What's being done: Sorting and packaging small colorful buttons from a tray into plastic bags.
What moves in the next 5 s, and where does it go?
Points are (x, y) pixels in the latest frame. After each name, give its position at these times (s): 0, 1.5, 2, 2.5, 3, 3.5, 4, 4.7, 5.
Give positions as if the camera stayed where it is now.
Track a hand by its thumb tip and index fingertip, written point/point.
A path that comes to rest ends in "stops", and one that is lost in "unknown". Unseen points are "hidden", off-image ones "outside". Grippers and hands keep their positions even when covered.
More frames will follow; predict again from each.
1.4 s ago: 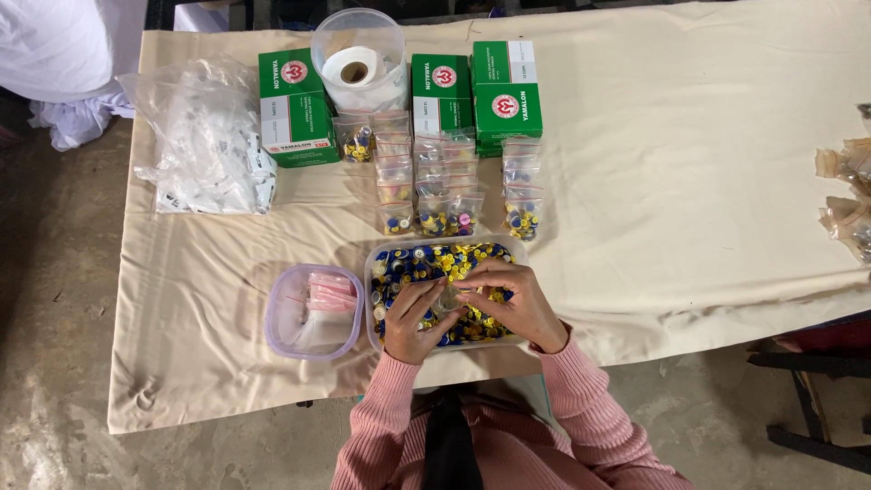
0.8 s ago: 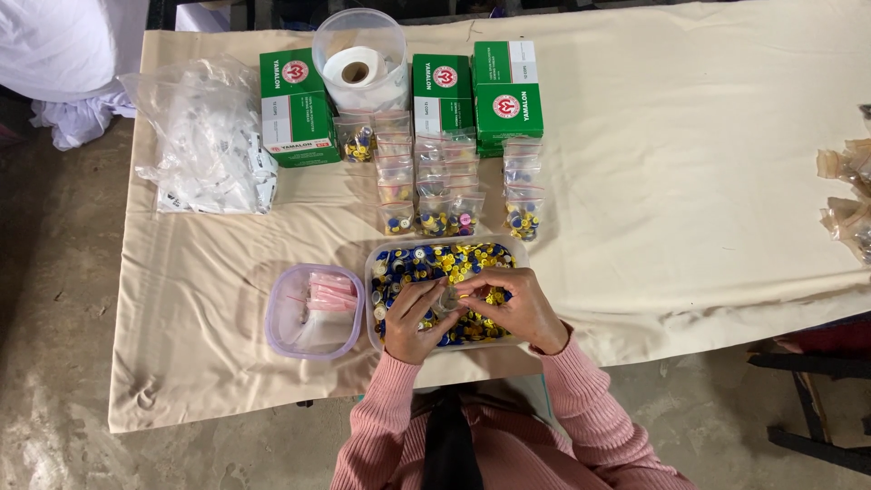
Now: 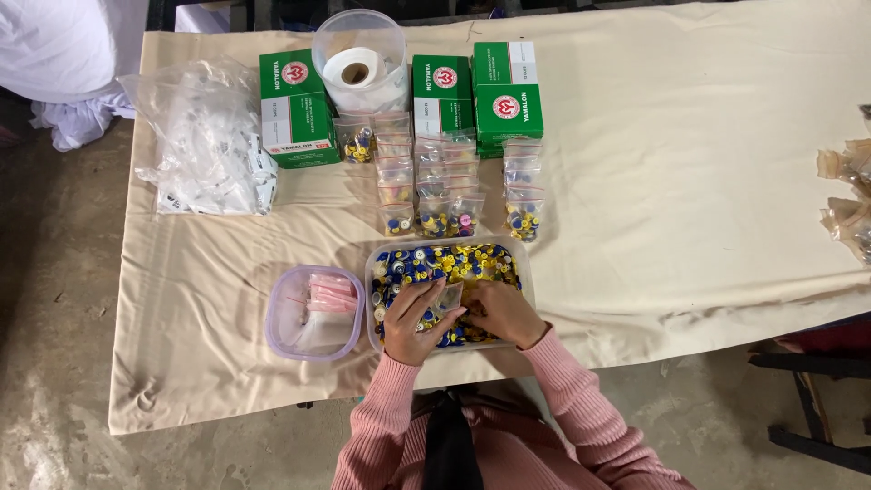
small yellow button: hidden hidden hidden hidden hidden hidden (476, 290) (459, 295) (453, 291)
right hand: (468, 314)/(469, 307) (458, 297)/(455, 288) (456, 296)/(455, 293) (451, 299)/(449, 288) (473, 279)/(466, 274) (461, 311)/(464, 311) (478, 291)/(475, 287) (461, 295)/(458, 289) (454, 290)/(452, 284)

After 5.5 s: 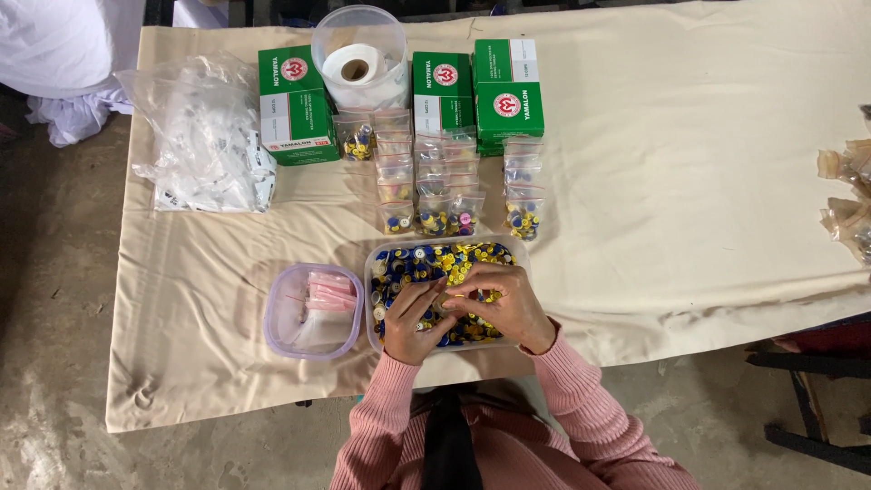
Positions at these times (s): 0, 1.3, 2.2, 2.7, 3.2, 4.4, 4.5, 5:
right hand: (445, 298)/(443, 290) (458, 295)/(461, 297) (460, 298)/(453, 284) (460, 300)/(453, 290) (454, 291)/(447, 287) (469, 321)/(467, 312) (467, 321)/(467, 315) (480, 298)/(476, 289)

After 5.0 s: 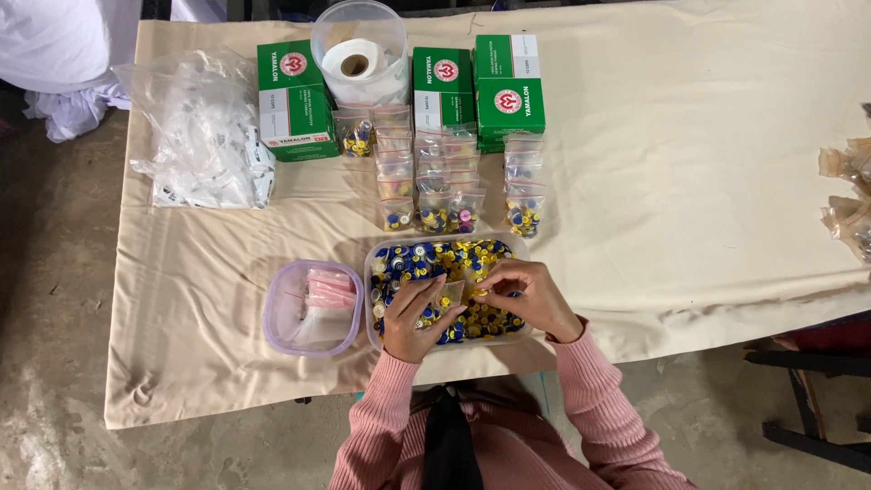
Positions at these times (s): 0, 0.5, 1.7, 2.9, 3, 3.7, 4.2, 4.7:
small yellow button: (480, 291) (469, 295) (458, 295) (451, 293) (450, 292) hidden hidden hidden
right hand: (480, 296)/(477, 287) (468, 293)/(465, 284) (461, 296)/(456, 289) (454, 296)/(445, 289) (455, 295)/(446, 289) (447, 287)/(439, 281) (484, 284)/(478, 279) (450, 317)/(450, 303)

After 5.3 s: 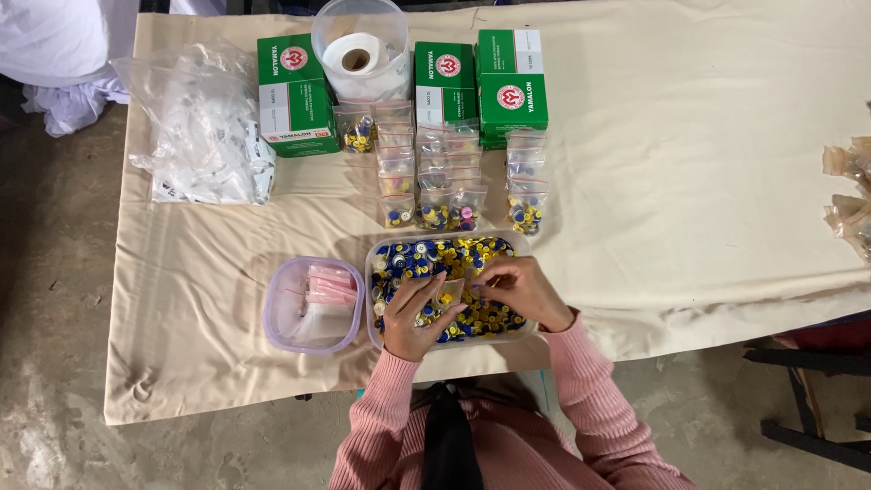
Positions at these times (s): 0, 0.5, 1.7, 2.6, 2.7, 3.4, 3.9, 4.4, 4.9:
small blue button: (478, 289) (459, 287) hidden hidden hidden hidden hidden hidden hidden
small button: hidden hidden hidden hidden hidden (477, 281) (459, 286) (455, 288) hidden
right hand: (474, 288)/(471, 285) (460, 288)/(453, 281) (452, 288)/(448, 262) (456, 324)/(459, 314) (456, 324)/(460, 315) (480, 284)/(475, 277) (464, 291)/(455, 287) (459, 290)/(454, 285) (468, 283)/(461, 276)

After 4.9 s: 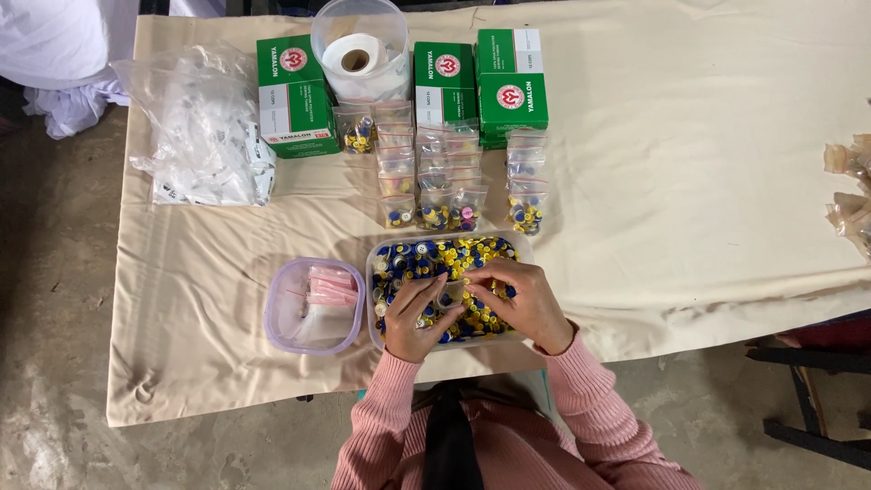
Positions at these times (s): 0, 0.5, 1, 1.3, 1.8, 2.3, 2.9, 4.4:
small blue button: hidden hidden hidden (474, 281) (458, 286) (451, 285) hidden hidden
right hand: (468, 284)/(462, 277) (464, 325)/(473, 323) (466, 304)/(468, 301) (476, 284)/(475, 276) (462, 289)/(459, 283) (450, 287)/(449, 280) (448, 284)/(447, 280) (478, 292)/(480, 287)

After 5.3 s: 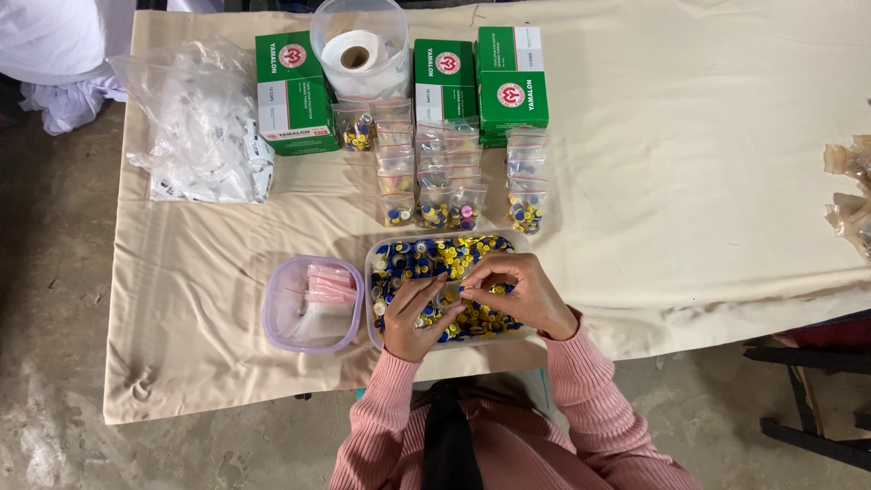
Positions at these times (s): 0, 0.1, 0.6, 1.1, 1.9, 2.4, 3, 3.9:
right hand: (464, 290)/(461, 284) (460, 291)/(456, 285) (459, 289)/(455, 284) (455, 290)/(451, 289) (460, 308)/(463, 306) (459, 309)/(461, 305) (467, 282)/(465, 274) (459, 290)/(454, 286)

